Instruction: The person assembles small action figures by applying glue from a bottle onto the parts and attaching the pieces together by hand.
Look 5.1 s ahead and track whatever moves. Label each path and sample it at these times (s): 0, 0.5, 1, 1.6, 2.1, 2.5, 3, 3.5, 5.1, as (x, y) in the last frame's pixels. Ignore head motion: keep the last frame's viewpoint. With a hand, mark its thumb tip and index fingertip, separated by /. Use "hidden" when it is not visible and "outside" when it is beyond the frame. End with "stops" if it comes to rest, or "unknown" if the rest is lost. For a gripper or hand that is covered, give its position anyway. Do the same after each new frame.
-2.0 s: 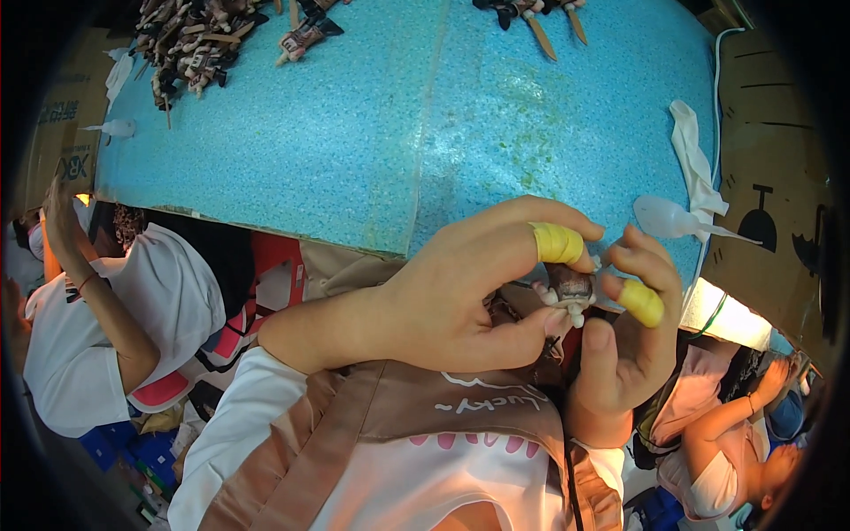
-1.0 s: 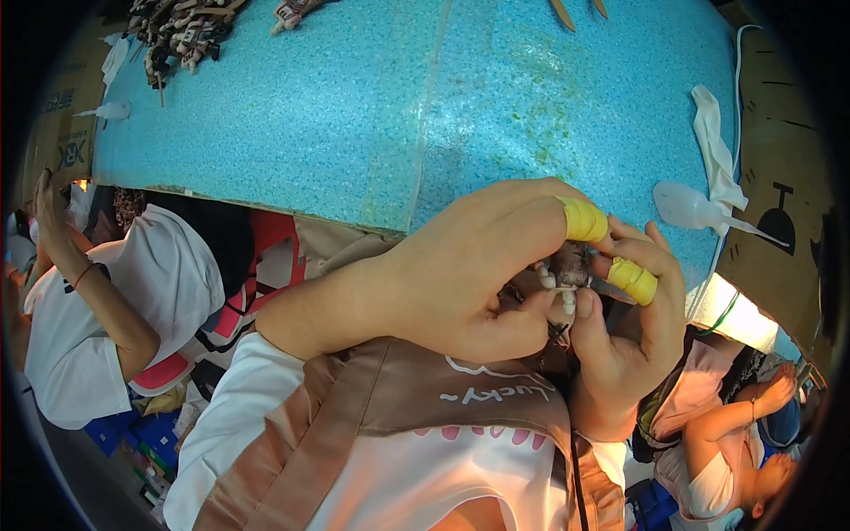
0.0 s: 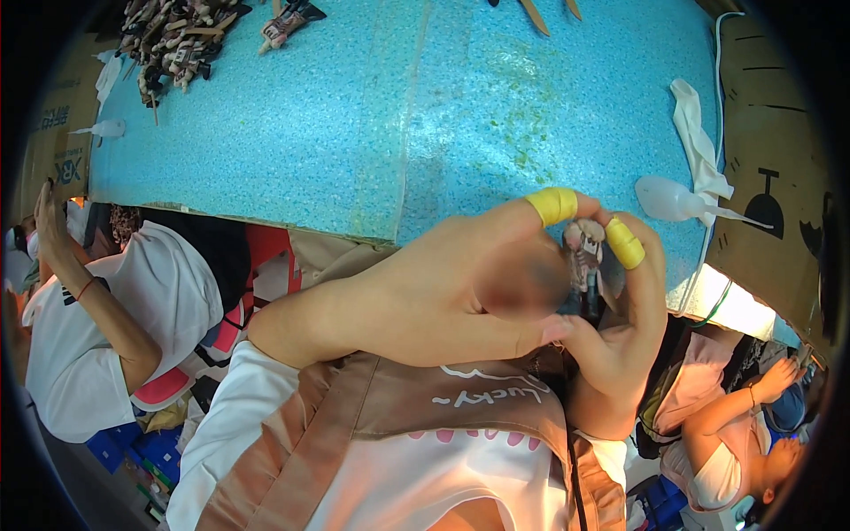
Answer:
small action figure with sword: (586, 263) (586, 274) (579, 280) (552, 233) (526, 180) outside hidden hidden hidden
translucent glue bottle with long nozzle: (668, 199) (668, 199) (668, 199) (668, 199) (668, 199) (668, 199) (668, 199) (667, 200) (709, 294)
left hand: (550, 332)/(577, 207) (538, 359)/(585, 230) (525, 346)/(587, 217) (554, 261)/(581, 166) (527, 189)/(543, 117) unknown
right hand: (543, 315)/(604, 223) (554, 351)/(610, 230) (587, 349)/(609, 227) (559, 258)/(587, 229) (671, 219)/(723, 203) (637, 187)/(667, 175) (633, 198)/(659, 186) (651, 202)/(672, 184) (718, 331)/(722, 257)

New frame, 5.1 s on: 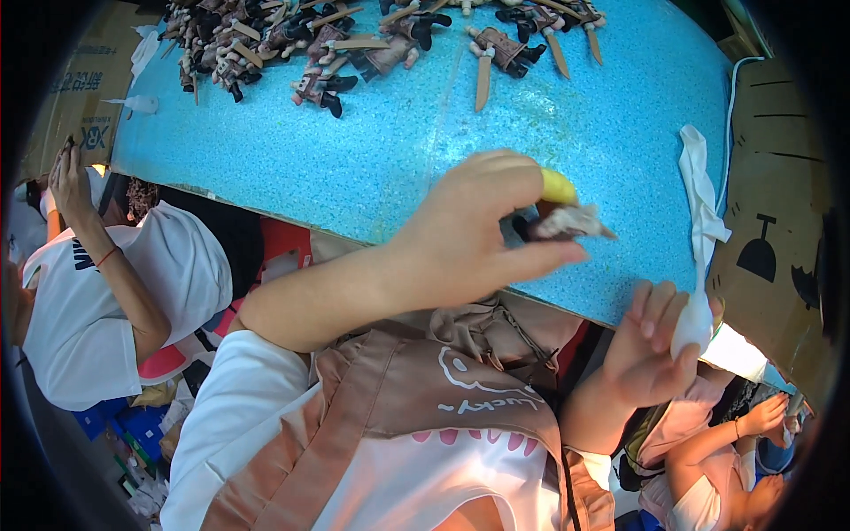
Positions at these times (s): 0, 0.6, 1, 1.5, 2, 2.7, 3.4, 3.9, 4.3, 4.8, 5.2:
small action figure with sword: (560, 222) (592, 242) (594, 246) (591, 246) (587, 242) (589, 238) (562, 220) (520, 196) (524, 187) (524, 200) (545, 228)
translucent glue bottle with long nozzle: (692, 327) (614, 402) (613, 399) (621, 398) (631, 407) (628, 402) (687, 303) (664, 244) stops
left hand: (559, 260)/(573, 213) (585, 269)/(605, 231) (583, 271)/(609, 230) (579, 267)/(609, 229) (585, 266)/(606, 227) (581, 267)/(601, 221) (560, 245)/(579, 197) (526, 219)/(536, 173) (528, 208)/(536, 166) (529, 221)/(539, 179) (546, 249)/(562, 202)
right hand: (701, 362)/(711, 293) (602, 437)/(639, 425) (605, 431)/(640, 423) (615, 437)/(647, 421) (624, 437)/(637, 430) (620, 444)/(647, 417) (654, 316)/(682, 273) (691, 310)/(729, 318) (754, 265)/(762, 260) (767, 321)/(777, 319) (767, 361)/(779, 359)

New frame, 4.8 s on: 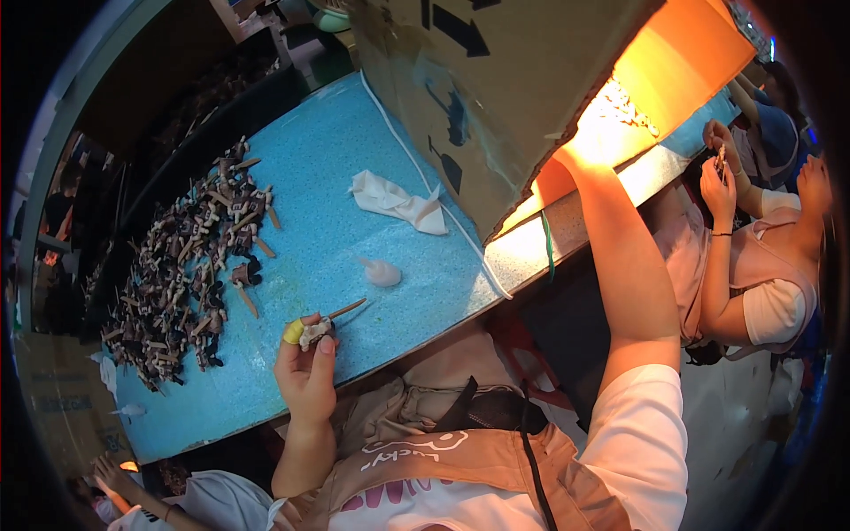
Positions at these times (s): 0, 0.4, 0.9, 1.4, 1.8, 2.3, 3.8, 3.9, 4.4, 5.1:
small action figure with sword: (315, 332) (327, 337) (367, 355) (354, 352) (360, 349) (366, 351) (362, 354) (361, 357) (376, 358) (356, 342)
small beige figure part: hidden hidden (379, 338) (368, 339) (370, 337) (378, 341) (371, 360) (369, 365) (383, 365) (366, 336)
left hand: (327, 339)/(313, 314) (338, 346)/(322, 317) (379, 376)/(361, 343) (361, 369)/(350, 334) (365, 367)/(353, 330) (371, 372)/(360, 334) (362, 378)/(353, 337) (364, 377)/(355, 340) (373, 376)/(365, 343) (364, 381)/(364, 336)
right hand: (585, 150)/(591, 134) (609, 170)/(615, 151) (385, 349)/(381, 336) (374, 360)/(368, 341) (378, 353)/(371, 338) (387, 356)/(380, 341) (385, 373)/(381, 368) (390, 360)/(383, 345) (395, 355)/(391, 343) (371, 391)/(358, 336)

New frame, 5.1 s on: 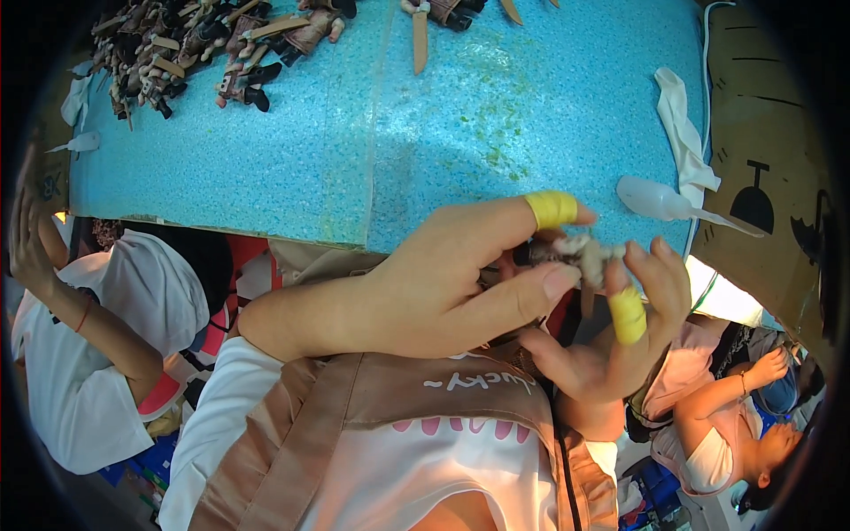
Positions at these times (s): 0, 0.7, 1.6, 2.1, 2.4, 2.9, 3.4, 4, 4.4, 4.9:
small action figure with sword: (568, 252) (557, 295) (558, 286) (568, 290) (555, 284) (536, 271) (536, 292) hidden hidden hidden
small action figure with sword: (445, 8) (445, 8) (445, 8) (445, 8) (445, 8) (445, 8) (445, 8) (445, 8) (455, 8) (574, 181)
translucent glue bottle with long nozzle: (652, 199) (652, 199) (652, 199) (652, 199) (652, 199) (652, 199) (652, 199) (645, 197) (678, 250) (695, 314)
small beige figure part: (594, 262) (574, 264) (573, 258) (590, 273) (564, 291) (540, 285) (545, 315) hidden hidden hidden
left hand: (537, 308)/(577, 251) (535, 376)/(566, 250) (523, 376)/(560, 238) (516, 357)/(582, 239) (545, 328)/(580, 184) (539, 308)/(567, 194) (523, 317)/(594, 239) unknown
right hand: (526, 320)/(600, 264) (519, 356)/(588, 256) (529, 360)/(585, 242) (573, 373)/(605, 237) (548, 302)/(583, 264) (541, 291)/(564, 260) (545, 310)/(566, 273) (623, 206)/(661, 180) (659, 257)/(687, 218) (712, 312)/(697, 255)

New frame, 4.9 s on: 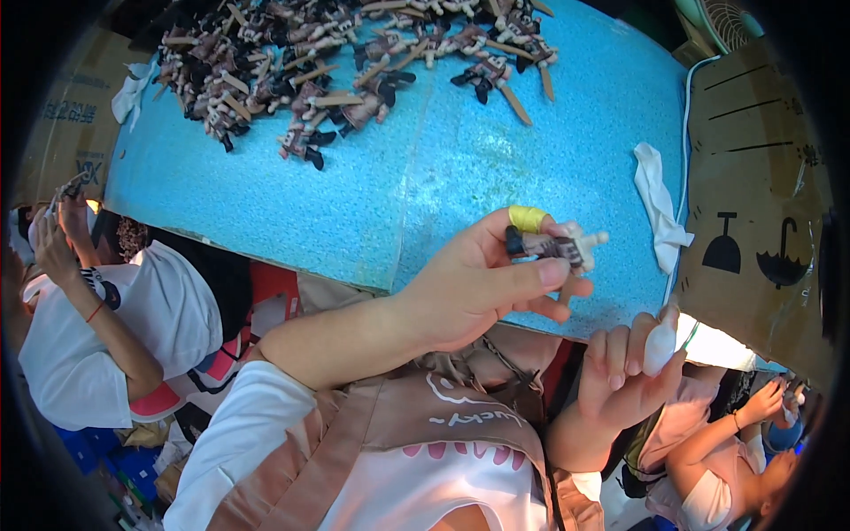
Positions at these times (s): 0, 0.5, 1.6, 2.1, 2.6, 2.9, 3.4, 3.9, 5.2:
small action figure with sword: (558, 247) (551, 274) (547, 275) (548, 271) (547, 268) (546, 273) (549, 269) (533, 256) (581, 333)
translucent glue bottle with long nozzle: (660, 345) (605, 421) (598, 412) (607, 417) (606, 410) (595, 410) (657, 387) (624, 263) (624, 262)
left hand: (555, 270)/(562, 222) (546, 308)/(562, 261) (537, 302)/(561, 263) (539, 302)/(559, 259) (541, 300)/(556, 250) (540, 305)/(555, 253) (546, 305)/(559, 248) (515, 276)/(516, 223) (557, 358)/(582, 308)
right hand: (683, 348)/(665, 300) (599, 451)/(633, 429) (598, 451)/(623, 429) (614, 461)/(634, 434) (601, 421)/(615, 418) (584, 450)/(612, 428) (661, 410)/(684, 351) (595, 266)/(640, 248) (617, 376)/(645, 371)

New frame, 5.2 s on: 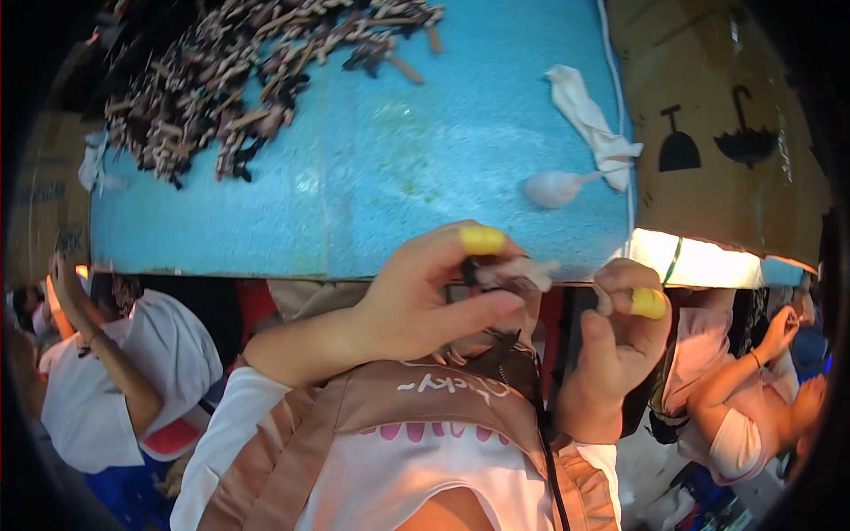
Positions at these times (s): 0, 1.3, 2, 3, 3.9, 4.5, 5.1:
small action figure with sword: (511, 273) (497, 285) (486, 291) (484, 290) (472, 256) (489, 257) (482, 269)
small beige figure part: (604, 300) (530, 294) (497, 304) (493, 310) (469, 288) (505, 236) (487, 246)
left hand: (504, 309)/(517, 249) (483, 310)/(508, 265) (470, 317)/(495, 268) (468, 307)/(497, 271) (462, 223)/(483, 216) (467, 294)/(472, 204) (466, 318)/(484, 236)
right hand: (579, 315)/(611, 302) (510, 303)/(528, 303) (493, 312)/(503, 309) (503, 304)/(510, 288) (472, 297)/(484, 257) (483, 319)/(530, 209) (469, 327)/(500, 229)

